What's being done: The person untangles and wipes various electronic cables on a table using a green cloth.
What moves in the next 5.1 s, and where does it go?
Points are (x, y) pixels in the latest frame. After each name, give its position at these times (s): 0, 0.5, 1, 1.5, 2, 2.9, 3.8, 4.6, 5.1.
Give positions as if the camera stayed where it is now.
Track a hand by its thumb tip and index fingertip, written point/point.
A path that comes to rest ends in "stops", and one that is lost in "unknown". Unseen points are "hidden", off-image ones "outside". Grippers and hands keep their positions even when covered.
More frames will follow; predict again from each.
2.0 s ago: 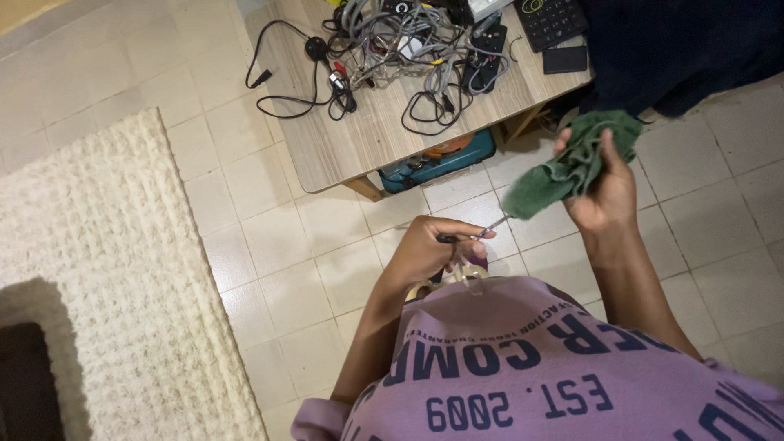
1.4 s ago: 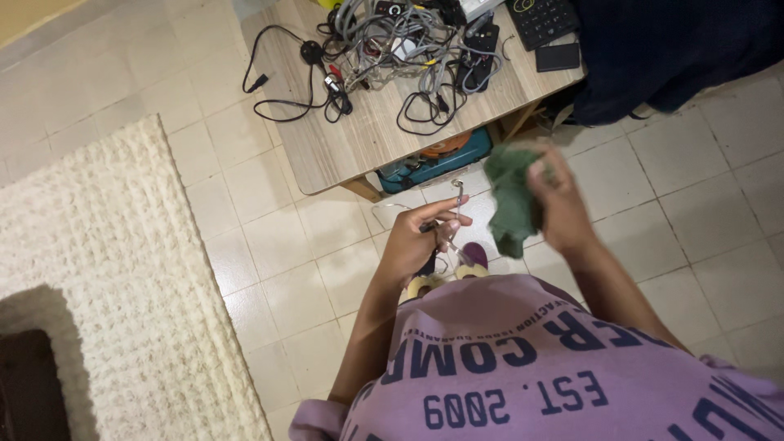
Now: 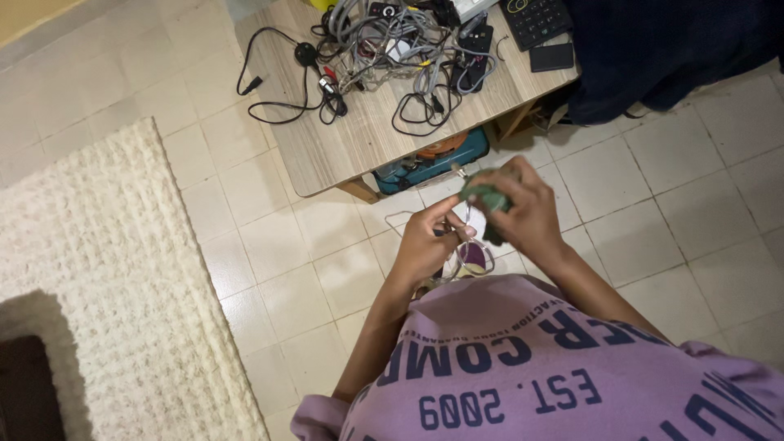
green cloth: (489, 203) (503, 213) (490, 205) (485, 198) (495, 183) (464, 209) (488, 210) (354, 164) (347, 189)
slim metallic device with grey cable: (456, 239) (463, 242) (451, 255) (449, 249) (467, 252) (458, 261) (330, 254) (368, 244) (399, 234)
left hand: (472, 235)/(468, 196) (472, 251)/(485, 201) (456, 271)/(482, 243) (461, 219)/(467, 225) (481, 236)/(487, 241) (438, 204)/(458, 209) (260, 226)/(278, 216) (361, 205)/(378, 208) (404, 200)/(417, 209)
right hand: (470, 201)/(472, 185) (518, 171)/(491, 165) (471, 212)/(479, 172) (466, 203)/(485, 163) (470, 178)/(479, 174) (450, 215)/(460, 179) (471, 199)/(490, 169) (375, 183)/(352, 160) (614, 85)/(614, 87)

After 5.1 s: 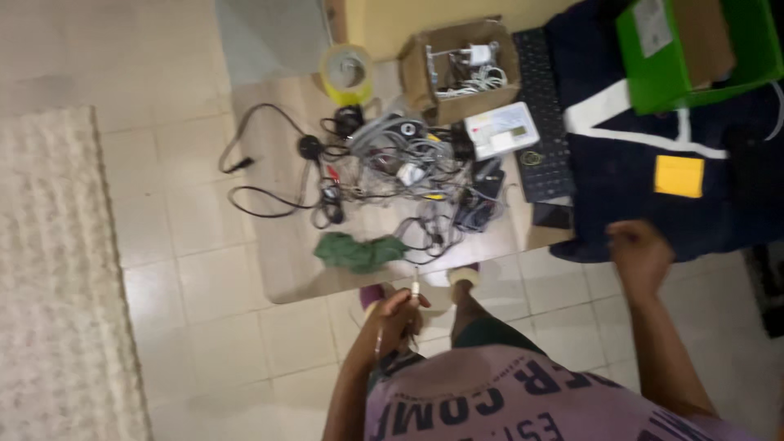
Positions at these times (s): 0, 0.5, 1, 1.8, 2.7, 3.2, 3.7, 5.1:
slim metallic device with grey cable: (402, 331) (484, 312) (509, 318) (527, 308) (534, 299) (531, 296) (518, 302) (440, 371)
black smartphone: (753, 169) (770, 176) (762, 199) outside outside outside outside outside
left hand: (414, 297)/(424, 307) (494, 293)/(502, 300) (525, 302)/(529, 303) (546, 291)/(549, 298) (554, 281)/(555, 290) (548, 278)/(551, 286) (535, 267)/(539, 274) (492, 336)/(500, 307)
right hand: (615, 226)/(613, 227) (729, 188)/outside outside/(763, 177) (764, 228)/(767, 188) outside/(762, 182) (720, 183)/(755, 164) (717, 195)/(747, 174) (510, 317)/(504, 309)

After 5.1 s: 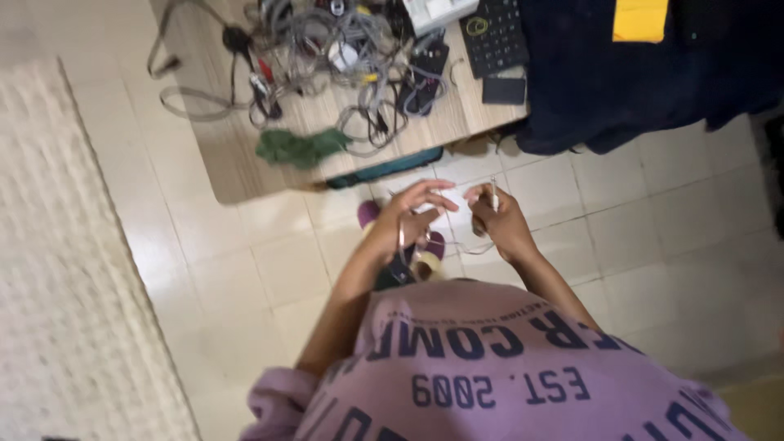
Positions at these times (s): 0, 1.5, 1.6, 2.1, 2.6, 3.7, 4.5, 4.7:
slim metallic device with grey cable: (403, 255) (386, 222) (400, 230) (408, 231) (413, 237) (457, 192) (414, 162) (440, 174)
left hand: (444, 208)/(453, 182) (377, 134)/(398, 136) (402, 142)/(426, 145) (432, 149)/(449, 149) (450, 171)/(461, 164) (395, 169)/(425, 186) (398, 153)/(421, 144) (435, 180)/(455, 170)
right hand: (472, 203)/(467, 197) (527, 197)/(514, 160) (501, 202)/(478, 166) (446, 196)/(438, 204) (450, 184)/(451, 199) (471, 209)/(481, 197) (474, 221)/(476, 232) (487, 210)/(493, 221)

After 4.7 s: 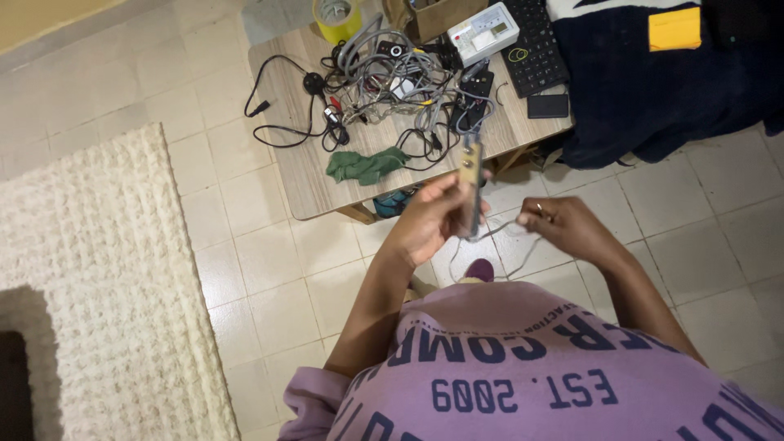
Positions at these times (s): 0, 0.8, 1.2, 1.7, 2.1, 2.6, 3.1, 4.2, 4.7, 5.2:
slim metallic device with grey cable: (470, 186) (484, 228) (487, 218) (461, 200) (448, 180) (447, 174) (456, 175) (467, 206) (478, 229) (460, 220)
left hand: (465, 186)/(484, 180) (483, 235)/(484, 225) (489, 232)/(483, 232) (464, 197)/(464, 198) (445, 175)/(451, 176) (446, 172)/(450, 174) (447, 177)/(456, 175) (461, 201)/(471, 201) (471, 231)/(476, 229) (461, 219)/(458, 217)
right hand: (519, 220)/(527, 231) (518, 178)/(522, 189) (505, 177)/(507, 173) (488, 212)/(496, 201) (477, 217)/(483, 223) (481, 217)/(482, 231) (483, 223)/(481, 236) (488, 234)/(496, 234) (509, 201)/(502, 185) (496, 171)/(509, 168)

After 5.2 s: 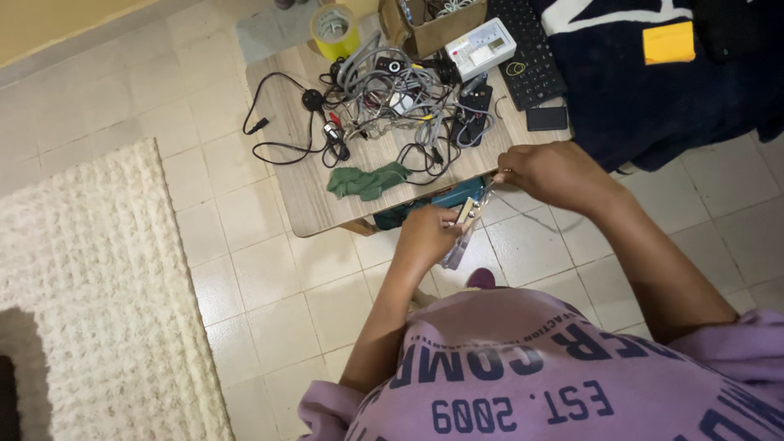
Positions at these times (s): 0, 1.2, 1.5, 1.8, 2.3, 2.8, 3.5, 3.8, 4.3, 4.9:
slim metallic device with grey cable: (463, 230) (452, 195) (455, 197) (448, 198) (440, 183) (489, 230) (465, 239) (460, 235) (442, 220) (431, 186)
left hand: (464, 229)/(460, 227) (451, 192)/(446, 201) (453, 195)/(447, 202) (442, 193)/(442, 199) (428, 179)/(434, 173) (479, 226)/(490, 223) (464, 242)/(462, 233) (457, 240)/(451, 225) (441, 223)/(430, 212) (421, 186)/(421, 180)
right hand: (498, 181)/(511, 178) (465, 224)/(466, 241) (463, 230)/(468, 234) (469, 246)/(478, 248) (464, 255)/(463, 269) (509, 231)/(508, 235) (485, 171)/(508, 194) (475, 169)/(498, 196) (471, 191)/(486, 216) (473, 236)/(477, 260)

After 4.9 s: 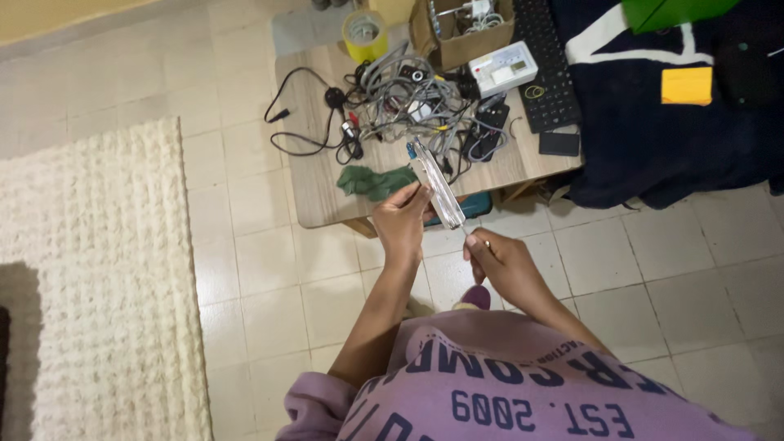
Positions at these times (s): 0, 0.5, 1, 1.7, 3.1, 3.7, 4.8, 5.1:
slim metallic device with grey cable: (436, 186) (447, 188) (471, 247) (458, 211) (440, 200) (433, 205) (411, 179) (419, 185)
left hand: (426, 186)/(427, 181) (438, 189)/(447, 183) (460, 241)/(468, 233) (457, 211)/(448, 205) (434, 194)/(434, 198) (422, 204)/(431, 199) (401, 180)/(403, 178) (406, 185)/(412, 179)
right hand: (470, 236)/(471, 260) (476, 247)/(485, 269) (505, 202)/(512, 201) (486, 172)/(499, 183) (473, 255)/(472, 253) (491, 268)/(498, 282) (479, 273)/(477, 287) (480, 262)/(482, 282)

